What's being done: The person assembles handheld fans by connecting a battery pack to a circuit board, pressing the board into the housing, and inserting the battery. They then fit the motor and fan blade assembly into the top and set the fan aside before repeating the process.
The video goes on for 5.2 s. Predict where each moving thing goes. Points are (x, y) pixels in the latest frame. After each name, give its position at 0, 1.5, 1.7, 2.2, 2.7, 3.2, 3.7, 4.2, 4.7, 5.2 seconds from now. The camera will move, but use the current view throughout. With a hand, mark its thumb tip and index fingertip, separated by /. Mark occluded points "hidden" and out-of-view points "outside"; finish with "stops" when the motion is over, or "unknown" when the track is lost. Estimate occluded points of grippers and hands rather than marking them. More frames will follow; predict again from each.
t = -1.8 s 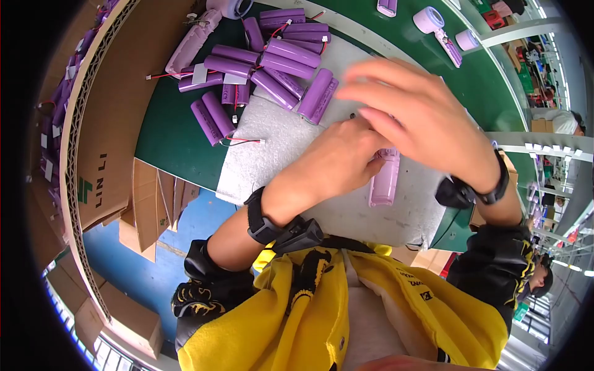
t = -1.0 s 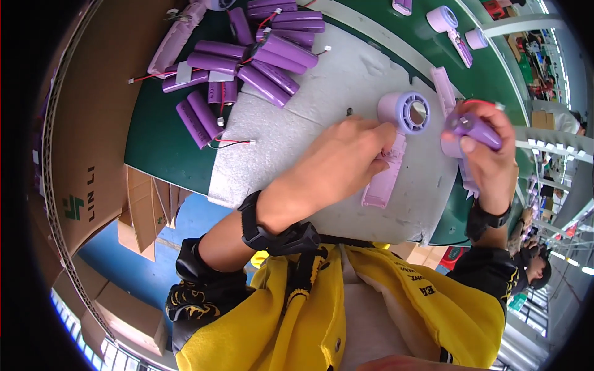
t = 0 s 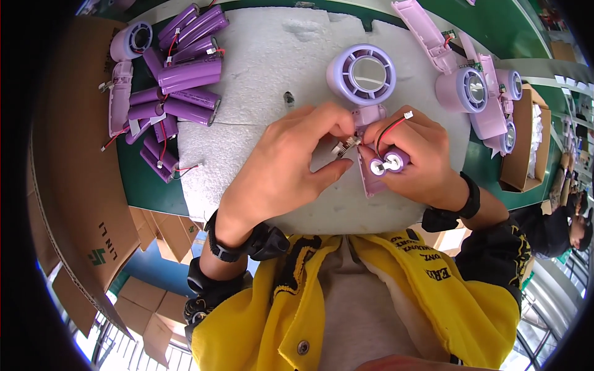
purple battery pack: (391, 162) (413, 153) (406, 156) (406, 148) (404, 149) (406, 158) (398, 146) (399, 145) (404, 139) (404, 147)
small green circuit board: (344, 147) (339, 140) (336, 136) (337, 135) (342, 127) (355, 128) (366, 131) (372, 128) (368, 122) (368, 129)
left hand: (343, 162)/(356, 134) (349, 158)/(354, 140) (347, 156)/(352, 141) (343, 159)/(356, 134) (340, 155)/(344, 114) (334, 149)/(355, 116) (340, 146)/(359, 118) (342, 141)/(356, 125) (340, 138)/(360, 116) (341, 142)/(365, 107)
right hand: (372, 151)/(384, 149) (376, 156)/(379, 146) (372, 153)/(372, 143) (366, 149)/(362, 139) (365, 149)/(364, 142) (371, 150)/(374, 139) (368, 141)/(375, 117) (369, 139)/(373, 114) (374, 131)/(377, 110) (378, 135)/(380, 121)

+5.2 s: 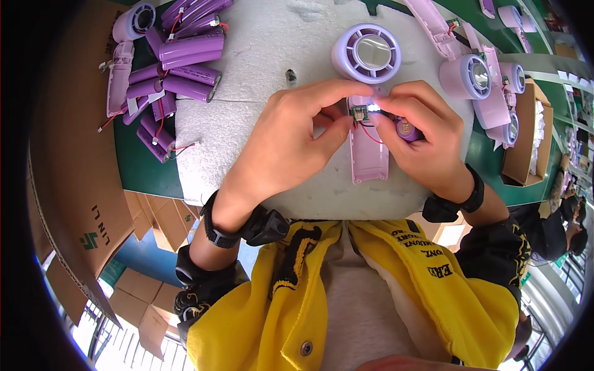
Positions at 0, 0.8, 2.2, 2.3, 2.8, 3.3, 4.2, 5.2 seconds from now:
purple battery pack: (406, 128) (416, 136) (400, 129) (402, 130) (396, 128) (396, 128) (396, 128) (392, 118)
lilac fan housing: (368, 102) (368, 105) (363, 109) (364, 108) (356, 111) (350, 109) (372, 102) (356, 95)
small green circuit board: (368, 111) (375, 115) (361, 118) (362, 118) (357, 121) (352, 118) (370, 109) (355, 105)
white adhesive backing paper: hidden hidden (410, 126) (410, 131) (404, 130) (425, 138) hidden hidden
left hand: (340, 124)/(365, 89) (341, 126)/(375, 105) (344, 134)/(368, 110) (345, 135)/(369, 111) (339, 137)/(361, 113) (338, 136)/(358, 110) (358, 119)/(381, 99) (341, 118)/(364, 95)
right hand: (377, 119)/(380, 103) (396, 145)/(387, 102) (417, 149)/(417, 141) (417, 148)/(421, 141) (410, 151)/(411, 142) (446, 147)/(441, 131) outside (407, 153)/(397, 112)

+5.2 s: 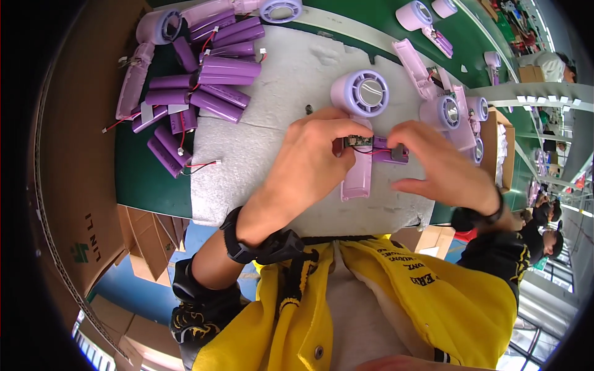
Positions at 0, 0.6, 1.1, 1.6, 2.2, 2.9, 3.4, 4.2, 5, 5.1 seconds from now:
purple battery pack: (390, 150) (395, 187) (401, 184) (367, 184) (359, 179) (359, 173) (360, 175) hidden outside outside
lilac fan housing: (359, 133) (398, 135) (383, 135) (372, 124) (388, 117) (396, 120) (361, 139) outside stops
lilac fan housing: (243, 7) (243, 7) (243, 7) (243, 7) (243, 7) (243, 7) (243, 7) outside (351, 126) (352, 128)
left hand: (346, 152)/(366, 133) (339, 150)/(358, 130) (354, 156)/(372, 134) (346, 156)/(368, 135) (342, 158)/(367, 138) (346, 172)/(367, 132) (357, 164)/(374, 128) (358, 137)/(360, 106) (353, 142)/(351, 124) (352, 141)/(350, 126)
right hand: (399, 179)/(392, 146) (400, 213)/(367, 147) (407, 215)/(385, 148) (369, 212)/(366, 163) (361, 208)/(368, 178) (353, 204)/(353, 151) (362, 193)/(364, 144) (310, 8)/outside (316, 52)/(306, 32) (287, 56)/(279, 45)

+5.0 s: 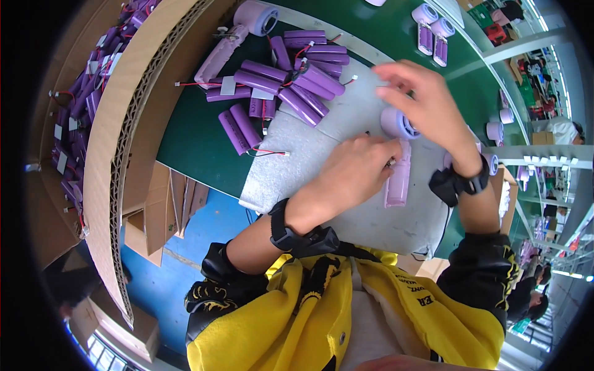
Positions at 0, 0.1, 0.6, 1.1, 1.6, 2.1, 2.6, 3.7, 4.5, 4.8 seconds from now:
lilac fan housing: (399, 155) (399, 157) (399, 154) (404, 167) (396, 167) stops
purple battery pack: (320, 82) (320, 81) (461, 149) (422, 188) (413, 191) (411, 192) (415, 179) hidden (405, 197) (407, 196)
small green circuit board: hidden hidden (389, 164) (380, 178) (376, 177) (375, 174) (374, 173) hidden (381, 169) (385, 171)
left hand: (389, 172)/(391, 156) (388, 170)/(390, 157) (387, 171)/(387, 161) (377, 188)/(388, 173) (361, 184)/(382, 169) (357, 181)/(377, 174) (370, 187)/(384, 171) (376, 191)/(383, 181) (371, 183)/(389, 170) (372, 185)/(387, 171)
right hand: (382, 89)/(377, 70) (357, 85)/(352, 72) (481, 114)/(467, 126) (396, 186)/(403, 176) (384, 188)/(389, 176) (383, 192)/(387, 183) (390, 195)/(391, 179) (385, 194)/(390, 188) (386, 193)/(388, 186) (389, 190)/(392, 184)

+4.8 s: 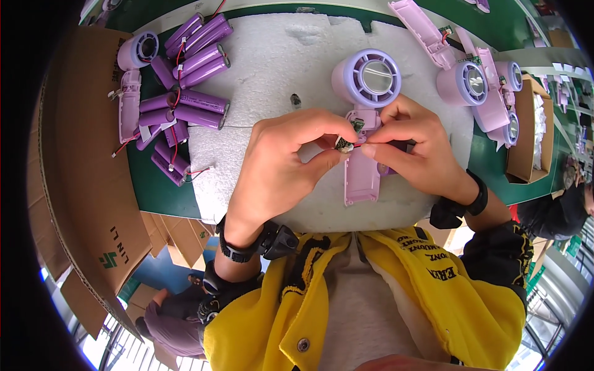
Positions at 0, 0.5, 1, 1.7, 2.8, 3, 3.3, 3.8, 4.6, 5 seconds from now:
small green circuit board: (348, 136) (343, 149) (352, 136) (360, 129) (364, 137) (365, 137) (368, 136) (364, 135) (364, 139) (363, 140)
left hand: (339, 158)/(347, 138) (346, 168)/(342, 153) (338, 164)/(347, 132) (339, 144)/(353, 114) (335, 154)/(349, 132) (336, 153)/(349, 132) (337, 153)/(352, 135) (347, 152)/(357, 120) (344, 158)/(358, 125) (341, 161)/(358, 126)
right hand: (367, 155)/(370, 147) (370, 154)/(374, 148) (367, 157)/(369, 150) (361, 142)/(366, 117) (363, 149)/(368, 121) (363, 148)/(369, 121) (366, 145)/(371, 121) (366, 144)/(372, 124) (373, 146)/(377, 133) (371, 150)/(375, 136)

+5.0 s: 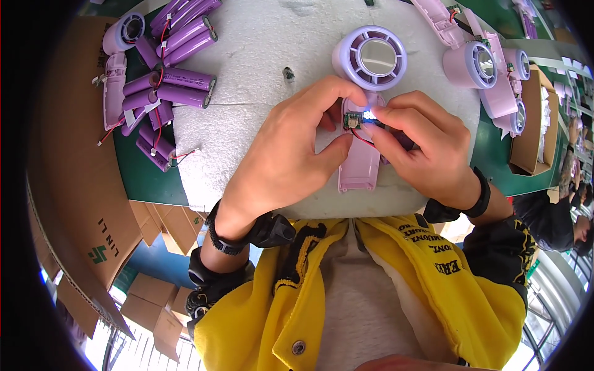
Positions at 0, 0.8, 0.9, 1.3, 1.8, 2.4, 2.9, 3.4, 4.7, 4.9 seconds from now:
purple battery pack: (399, 144) (399, 144) (399, 144) (399, 144) (399, 144) (399, 144) (399, 144) (399, 144) (404, 132) (392, 129)
small green circuit board: (362, 119) (358, 127) (358, 127) (355, 119) (370, 118) (373, 114) (377, 116) hidden (366, 117) (356, 114)
left hand: (337, 141)/(357, 103) (333, 130)/(363, 114) (333, 131)/(367, 117) (338, 132)/(368, 109) (362, 130)/(383, 109) stops
right hand: (370, 130)/(375, 114) (365, 124)/(377, 109) (364, 129)/(374, 113) (431, 4)/outside outside outside outside unknown

